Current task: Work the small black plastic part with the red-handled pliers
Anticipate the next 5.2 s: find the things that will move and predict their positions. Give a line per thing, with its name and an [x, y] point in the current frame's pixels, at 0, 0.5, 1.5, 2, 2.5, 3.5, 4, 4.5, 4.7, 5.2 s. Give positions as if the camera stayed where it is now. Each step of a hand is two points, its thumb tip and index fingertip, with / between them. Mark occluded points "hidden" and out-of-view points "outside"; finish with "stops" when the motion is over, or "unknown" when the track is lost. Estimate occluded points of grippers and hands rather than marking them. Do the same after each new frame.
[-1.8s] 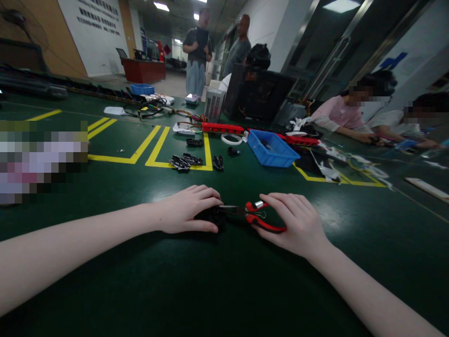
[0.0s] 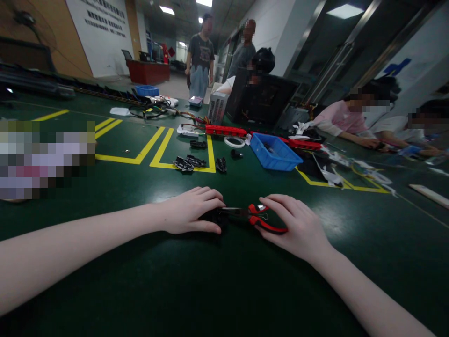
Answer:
left hand: [221, 232]/[226, 211] [221, 231]/[227, 211] [221, 231]/[227, 212] [223, 228]/[228, 211] [222, 231]/[227, 211] [222, 230]/[228, 212] [221, 234]/[227, 212] [220, 235]/[228, 211] [218, 241]/[228, 211] [218, 242]/[223, 213]

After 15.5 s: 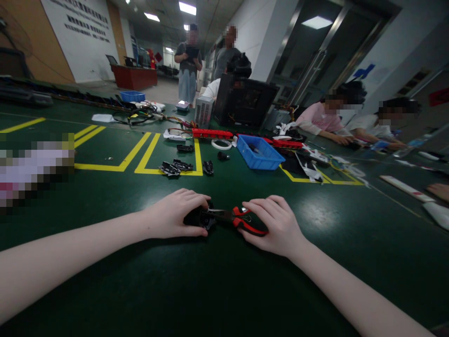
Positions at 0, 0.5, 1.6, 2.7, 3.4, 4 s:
left hand: [207, 234]/[209, 211] [207, 237]/[212, 212] [206, 236]/[214, 213] [205, 238]/[213, 212] [206, 235]/[219, 201] [207, 234]/[220, 203]

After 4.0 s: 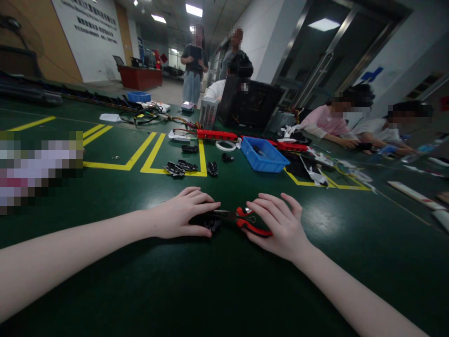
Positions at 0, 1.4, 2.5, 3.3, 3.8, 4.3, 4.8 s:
red-handled needle-nose pliers: [241, 217] [242, 220] [242, 219] [249, 217] [249, 209] [248, 217] [246, 216]
left hand: [212, 235]/[225, 205] [210, 233]/[224, 206] [210, 235]/[224, 207] [210, 244]/[221, 207] [209, 239]/[213, 212] [211, 237]/[205, 216] [210, 239]/[199, 221]
right hand: [248, 224]/[246, 204] [247, 229]/[247, 208] [249, 225]/[249, 207] [255, 223]/[254, 203] [255, 218]/[253, 196] [253, 222]/[249, 201] [251, 224]/[247, 204]

